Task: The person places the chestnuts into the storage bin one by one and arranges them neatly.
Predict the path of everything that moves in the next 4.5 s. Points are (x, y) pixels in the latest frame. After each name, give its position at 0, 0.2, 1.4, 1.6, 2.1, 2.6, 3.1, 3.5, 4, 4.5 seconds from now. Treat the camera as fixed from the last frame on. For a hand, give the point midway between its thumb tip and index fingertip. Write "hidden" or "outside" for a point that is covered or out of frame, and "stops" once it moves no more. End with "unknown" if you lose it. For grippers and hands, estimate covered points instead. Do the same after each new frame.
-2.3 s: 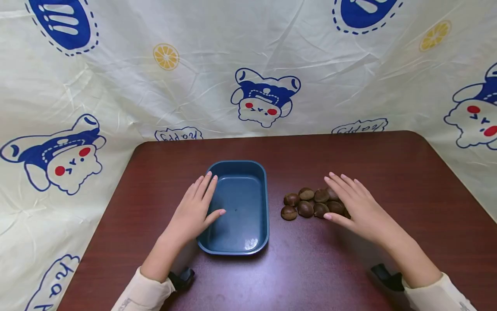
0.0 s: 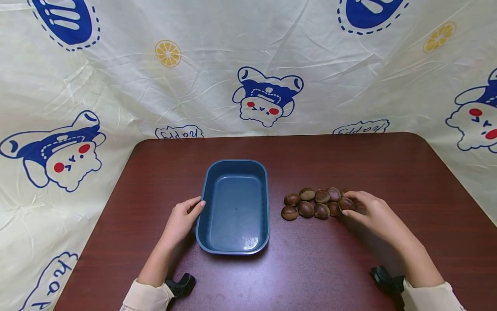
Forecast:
brown chestnut: (346, 205) (339, 200) (238, 212) (226, 221) (217, 234) (216, 239) stops
right hand: (349, 202) (342, 198) (244, 213) (231, 222) (222, 235) (222, 239) (226, 226) (243, 211) (281, 197) (318, 194)

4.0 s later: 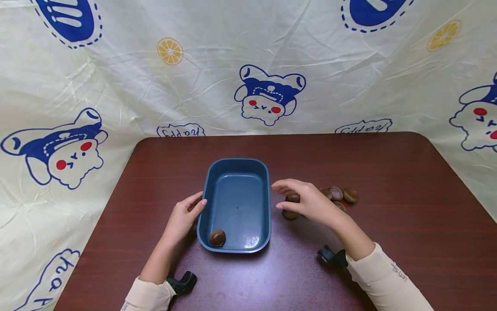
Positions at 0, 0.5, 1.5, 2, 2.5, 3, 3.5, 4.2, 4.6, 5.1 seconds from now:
brown chestnut: (340, 206) (340, 206) (340, 206) (338, 210) (336, 202) (323, 190) (295, 184) (251, 194) (229, 202) (222, 209)
right hand: (283, 196) (320, 193) (340, 205) (340, 207) (339, 200) (328, 191) (300, 187) (256, 195) (234, 204) (227, 210)

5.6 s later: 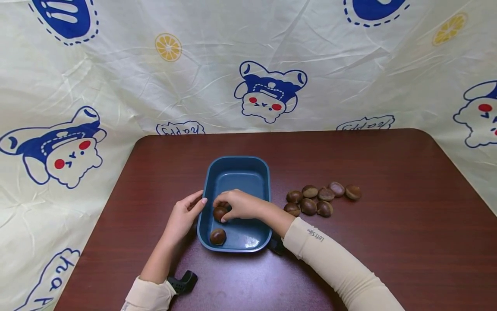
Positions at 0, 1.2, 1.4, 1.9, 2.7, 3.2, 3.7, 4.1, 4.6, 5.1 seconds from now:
brown chestnut: (325, 208) (325, 208) (325, 208) (325, 208) (325, 208) (325, 208) (324, 208) (325, 206) (317, 197) (293, 185)
right hand: (226, 213) (228, 204) (232, 200) (253, 191) (314, 193) (328, 203) (330, 208) (330, 204) (324, 194) (299, 185)

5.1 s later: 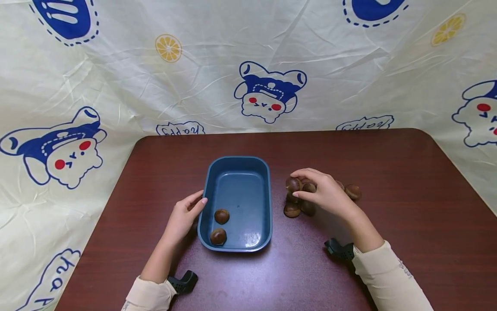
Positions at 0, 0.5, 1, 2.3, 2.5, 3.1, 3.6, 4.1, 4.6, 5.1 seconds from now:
brown chestnut: (294, 185) (257, 185) (231, 192) (225, 202) stops
right hand: (299, 185) (263, 186) (238, 191) (232, 201) (233, 199) (233, 190) (248, 181) (288, 186) (310, 194) (312, 203)

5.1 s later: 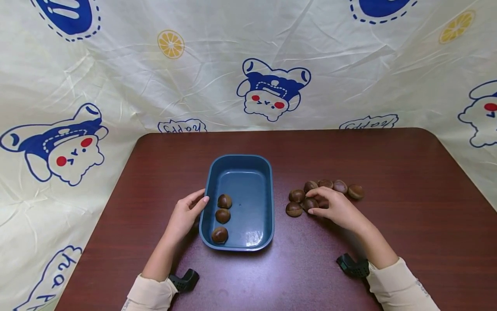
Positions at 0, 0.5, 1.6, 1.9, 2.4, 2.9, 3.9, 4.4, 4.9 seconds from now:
brown chestnut: (311, 206) (310, 205) (293, 182) (272, 178) (244, 172) (230, 177) (227, 187) stops
right hand: (315, 203) (315, 205) (297, 183) (278, 178) (250, 174) (236, 177) (234, 186) (235, 184) (236, 176)

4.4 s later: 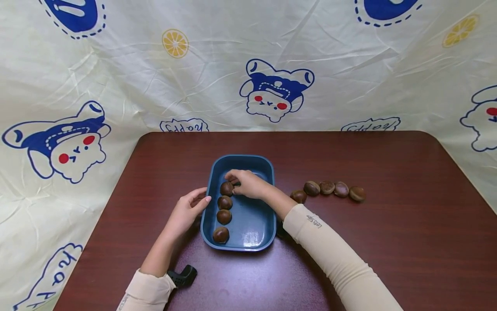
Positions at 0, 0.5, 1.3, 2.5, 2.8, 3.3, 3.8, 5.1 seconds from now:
brown chestnut: (295, 210) (295, 210) (295, 210) (295, 211) (295, 211) (295, 202) (283, 187) (233, 171)
right hand: (237, 184) (238, 176) (282, 181) (300, 210) (300, 210) (300, 200) (289, 185) (238, 169)

